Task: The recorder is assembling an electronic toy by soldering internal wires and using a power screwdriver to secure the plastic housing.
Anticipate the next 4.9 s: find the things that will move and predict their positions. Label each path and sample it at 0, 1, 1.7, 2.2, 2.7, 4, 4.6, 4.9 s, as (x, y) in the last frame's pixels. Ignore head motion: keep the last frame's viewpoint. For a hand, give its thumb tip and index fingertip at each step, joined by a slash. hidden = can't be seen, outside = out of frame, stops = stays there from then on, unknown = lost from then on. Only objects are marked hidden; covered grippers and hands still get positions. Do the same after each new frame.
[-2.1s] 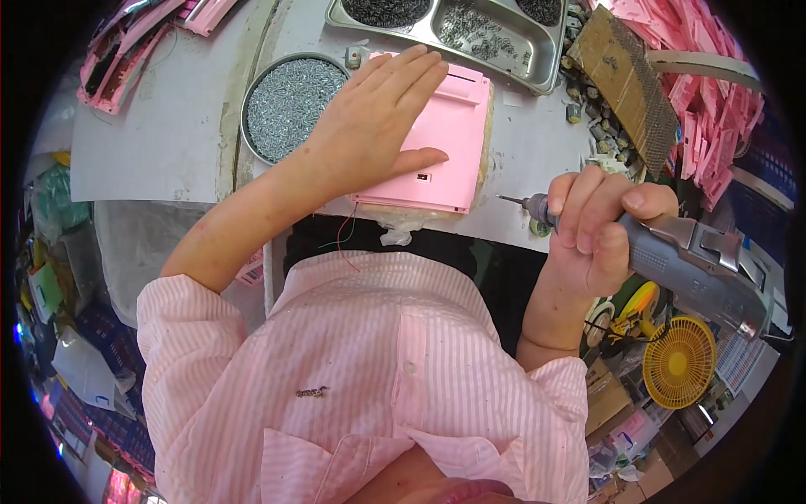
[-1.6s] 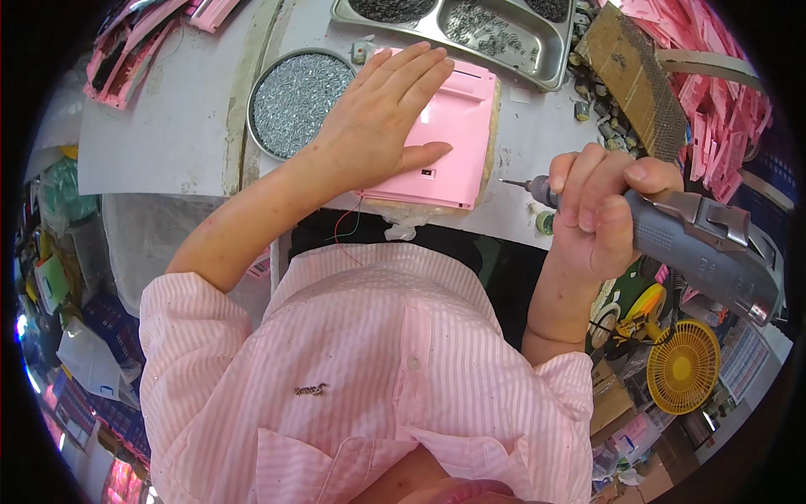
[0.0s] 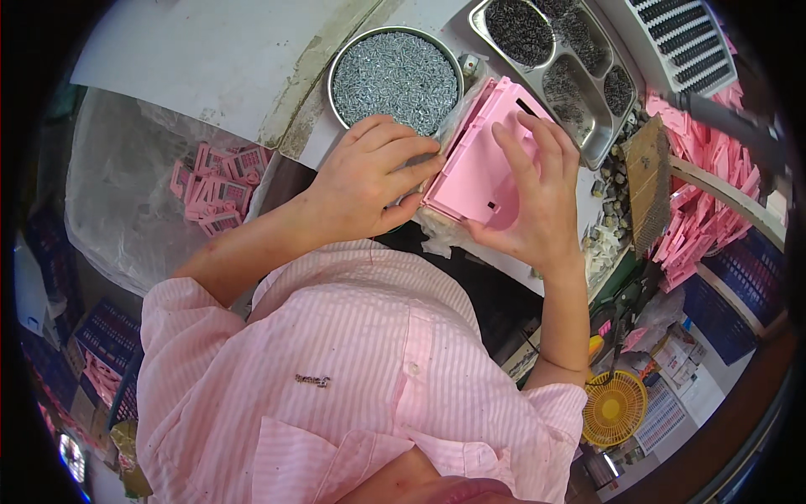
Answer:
pink plastic housing cover: (494, 157) (576, 252) (573, 268) (500, 251) (487, 186) (456, 180) (365, 191) (344, 200)
left hand: (410, 195)/(441, 163) (496, 181)/(542, 144) (483, 158)/(540, 135) (475, 295)/(490, 247) (448, 208)/(462, 167) (395, 194)/(407, 155) (310, 219)/(315, 181) (295, 225)/(299, 198)
right hand: (479, 214)/(495, 128) (508, 294)/(608, 247) (502, 311)/(611, 269) (455, 310)/(505, 261) (514, 254)/(550, 205) (488, 256)/(541, 202) (403, 275)/(453, 205) (391, 281)/(427, 215)

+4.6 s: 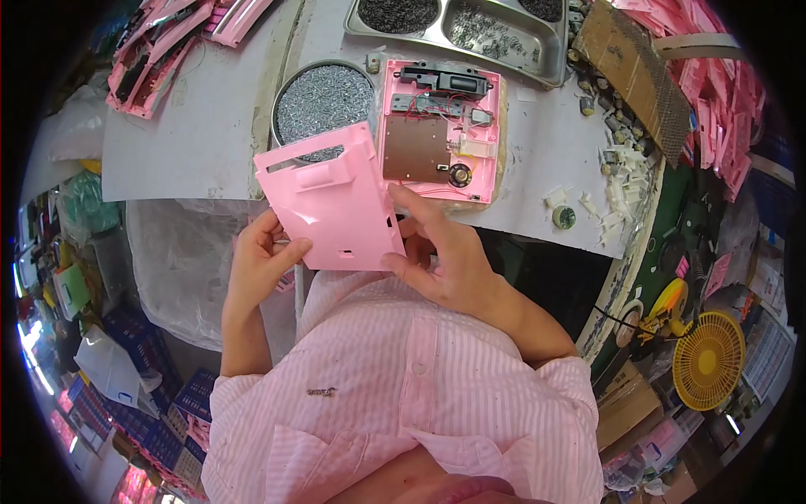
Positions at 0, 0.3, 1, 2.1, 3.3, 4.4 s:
pink plastic housing cover: (332, 204) (323, 218) (323, 223) (447, 125) (440, 130) (432, 127)
left hand: (306, 243)/(304, 212) (302, 252)/(302, 230) (304, 259)/(305, 242) (400, 154)/(398, 102) (389, 171)/(384, 127) (398, 175)/(392, 124)
right hand: (389, 265)/(395, 184) (383, 274)/(369, 202) (388, 271)/(370, 209) (489, 164)/(503, 124) (478, 173)/(476, 129) (422, 148)/(431, 74)

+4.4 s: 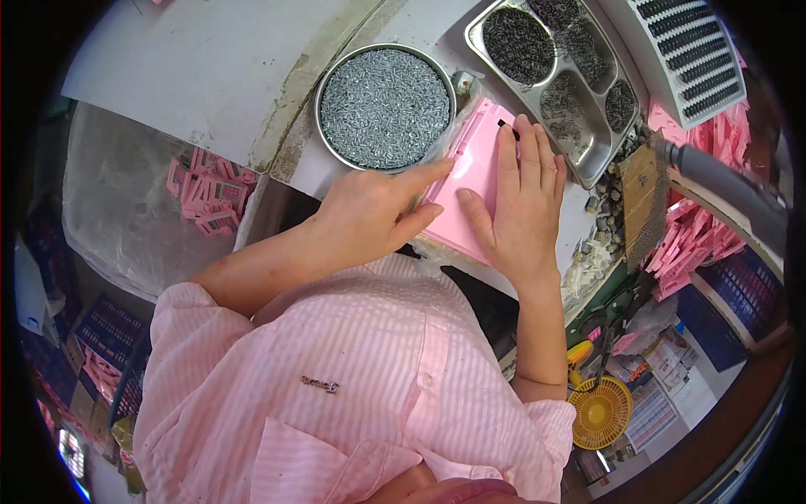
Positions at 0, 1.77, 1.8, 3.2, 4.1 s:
pink plastic housing cover: (485, 183) (481, 186) (482, 186) (568, 268) (555, 235)
left hand: (430, 211)/(449, 159) (432, 209)/(448, 164) (433, 209)/(448, 162) (459, 204)/(492, 174) (463, 149)/(470, 131)
right hand: (460, 192)/(509, 130) (453, 246)/(489, 150) (454, 248)/(491, 151) (513, 312)/(614, 256) (489, 268)/(580, 216)

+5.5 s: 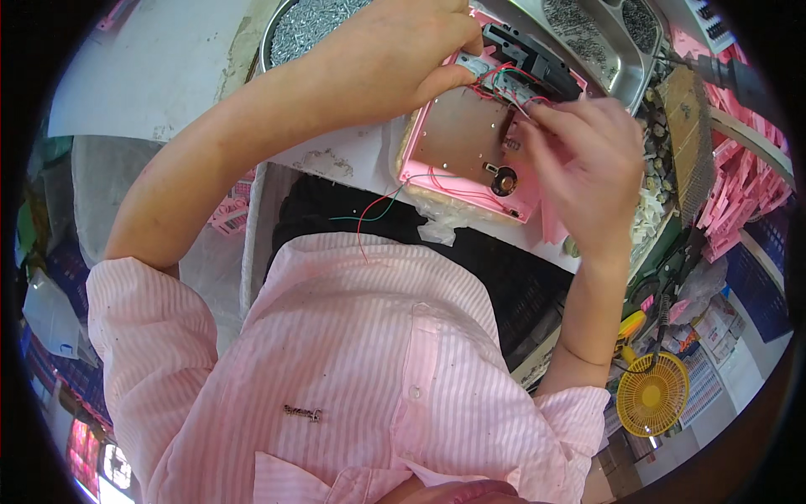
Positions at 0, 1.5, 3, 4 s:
gray electric screwdriver: (737, 83) hidden (706, 104) (705, 108)
left hand: (461, 74)/(464, 54) outside (465, 90)/(481, 72) (466, 92)/(475, 79)

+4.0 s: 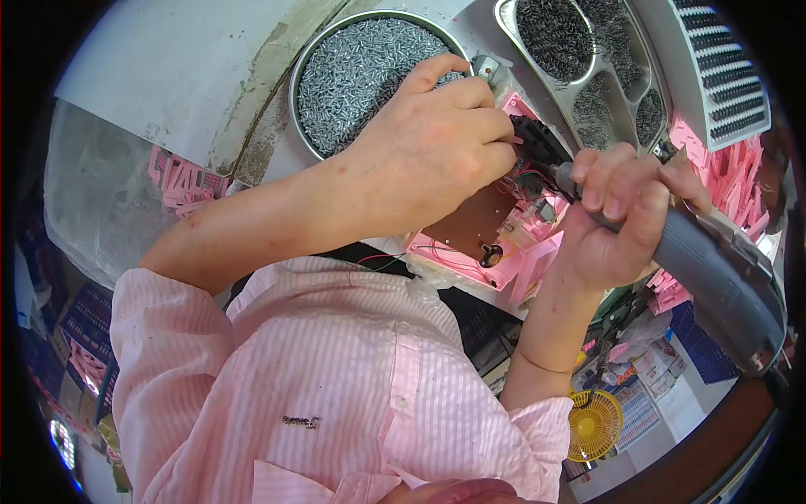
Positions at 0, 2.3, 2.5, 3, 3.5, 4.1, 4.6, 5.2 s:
gray electric screwdriver: (680, 249) (675, 206) (675, 204) (676, 203) (676, 198) (671, 189) (663, 200) (689, 176)
left hand: (480, 170)/(492, 161) (491, 164)/(504, 144) (499, 166)/(512, 144) (492, 159)/(509, 140) (488, 161)/(503, 144) (490, 153)/(475, 144) (480, 158)/(505, 139) unknown
right hand: (654, 195)/(677, 163) (651, 160)/(671, 132) (649, 161)/(670, 131) (646, 160)/(671, 133) (643, 156)/(669, 129) (638, 139)/(673, 130) (634, 154)/(661, 133) (588, 121)/(624, 117)

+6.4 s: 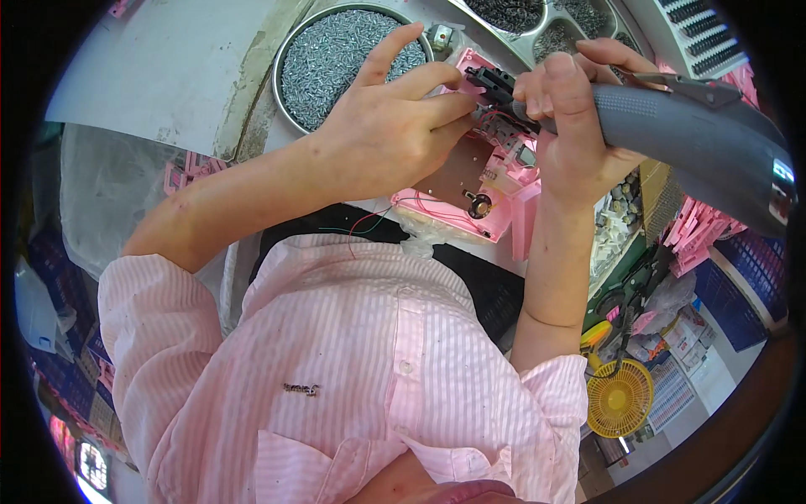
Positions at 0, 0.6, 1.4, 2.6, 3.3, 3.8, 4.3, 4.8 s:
pink plastic housing cover: (526, 217) (526, 217) (526, 217) (559, 222) (482, 151) (475, 147) (482, 142) (485, 152)
gray electric screwdriver: (642, 123) (678, 147) (735, 140) (735, 140) (735, 140) (735, 140) (735, 140) (743, 206)
left hand: (443, 135)/(458, 122) (446, 139)/(462, 124) (530, 207)/(516, 173) (494, 269)/(549, 194) (413, 174)/(432, 115) (406, 193)/(426, 131) (379, 194)/(381, 164) (376, 77)/(374, 68)
right hand: (556, 63)/(593, 47) (657, 108)/(656, 58) (661, 230)/(715, 230) (546, 271)/(583, 252) (496, 202)/(518, 160) (491, 203)/(514, 160) (410, 191)/(408, 137) (765, 224)/(762, 171)

